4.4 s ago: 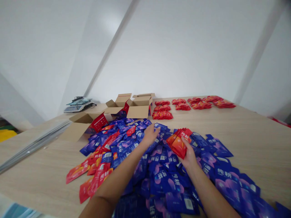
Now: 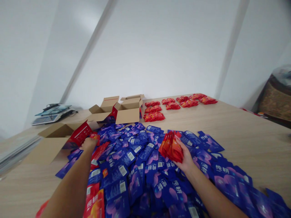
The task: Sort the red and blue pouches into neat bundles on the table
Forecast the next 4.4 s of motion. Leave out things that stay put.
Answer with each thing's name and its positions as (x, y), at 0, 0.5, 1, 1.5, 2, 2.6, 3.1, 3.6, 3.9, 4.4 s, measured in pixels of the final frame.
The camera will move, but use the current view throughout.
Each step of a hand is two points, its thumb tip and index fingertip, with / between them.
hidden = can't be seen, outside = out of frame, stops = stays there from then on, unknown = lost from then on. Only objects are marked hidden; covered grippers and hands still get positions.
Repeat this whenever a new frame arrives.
bundle of red pouches: (171, 147) (170, 146) (170, 150) (166, 152) (172, 122) (176, 119) stops
single red pouch: (95, 139) (150, 137) hidden hidden hidden hidden hidden hidden hidden hidden
left hand: (98, 138)/(92, 139) (149, 135)/(149, 135) (162, 140)/(166, 140) (172, 166)/(158, 140) (176, 128)/(170, 117) (179, 126)/(174, 115) (179, 126)/(174, 114) (179, 126)/(175, 116) stops
right hand: (175, 141)/(172, 138) (173, 142)/(170, 139) (170, 144)/(169, 139) (164, 148)/(168, 139) (171, 118)/(174, 115) (175, 121)/(178, 112) (175, 121)/(177, 111) (176, 117)/(176, 110) (176, 115)/(176, 114) (179, 112)/(178, 116)

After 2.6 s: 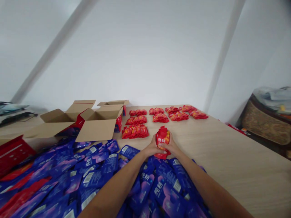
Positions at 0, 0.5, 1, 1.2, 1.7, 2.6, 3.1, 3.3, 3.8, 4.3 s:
bundle of red pouches: (162, 142) (163, 140) (164, 141) (164, 143) (165, 141) (164, 141) (163, 136) (165, 135) (164, 137) (167, 133)
left hand: (166, 153)/(160, 134) (166, 153)/(160, 132) (166, 152)/(162, 136) (166, 151)/(161, 136) (167, 150)/(162, 136) (167, 148)/(161, 136) (166, 145)/(159, 134) (168, 143)/(160, 131) (168, 152)/(161, 135) (168, 144)/(164, 132)
right hand: (161, 145)/(166, 131) (161, 146)/(165, 130) (162, 141)/(164, 130) (163, 137)/(164, 134) (167, 132)/(166, 137) (166, 133)/(164, 138) (162, 141)/(165, 130) (163, 138)/(166, 129) (161, 144)/(165, 133) (164, 137)/(169, 130)

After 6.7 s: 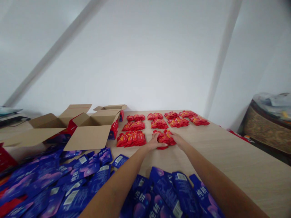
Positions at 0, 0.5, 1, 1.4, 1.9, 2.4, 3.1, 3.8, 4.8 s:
right hand: (168, 136)/(165, 133) (172, 133)/(169, 130) (168, 132)/(166, 131) (165, 133)/(165, 131) (172, 136)/(170, 131) (172, 135)/(171, 131) (177, 139)/(174, 132) (177, 140)/(172, 134) (176, 137)/(173, 137)

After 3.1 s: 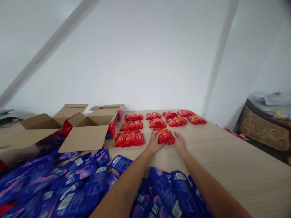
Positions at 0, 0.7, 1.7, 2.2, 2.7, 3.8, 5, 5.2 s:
left hand: (164, 145)/(161, 133) (164, 145)/(159, 132) (164, 145)/(160, 133) (164, 145)/(160, 133) (163, 145)/(159, 132) (160, 135)/(155, 132) (156, 136)/(156, 132) (156, 137)/(157, 132)

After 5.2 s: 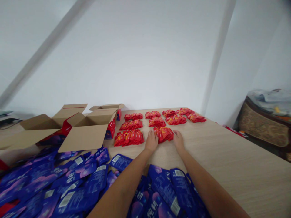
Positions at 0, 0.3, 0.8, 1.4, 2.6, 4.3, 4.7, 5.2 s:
left hand: (156, 136)/(156, 131) (159, 141)/(158, 132) (157, 142)/(158, 135) (159, 136)/(158, 130) (158, 137)/(162, 130) unknown

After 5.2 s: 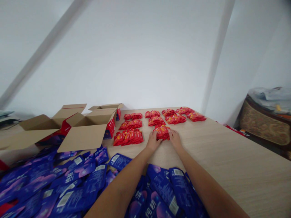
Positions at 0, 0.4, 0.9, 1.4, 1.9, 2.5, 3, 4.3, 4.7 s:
left hand: (161, 140)/(160, 133) (159, 140)/(159, 133) (161, 141)/(158, 133) (161, 140)/(157, 133) (160, 140)/(156, 131) (152, 141)/(153, 134) (148, 131)/(150, 126) (157, 135)/(155, 130) (161, 136)/(159, 131)
right hand: (170, 131)/(167, 129) (170, 131)/(167, 130) (171, 131)/(168, 130) (171, 131)/(169, 130) (171, 131)/(169, 130) (171, 131)/(168, 130) (173, 130)/(172, 127) (169, 123)/(169, 121) (169, 128)/(167, 128)

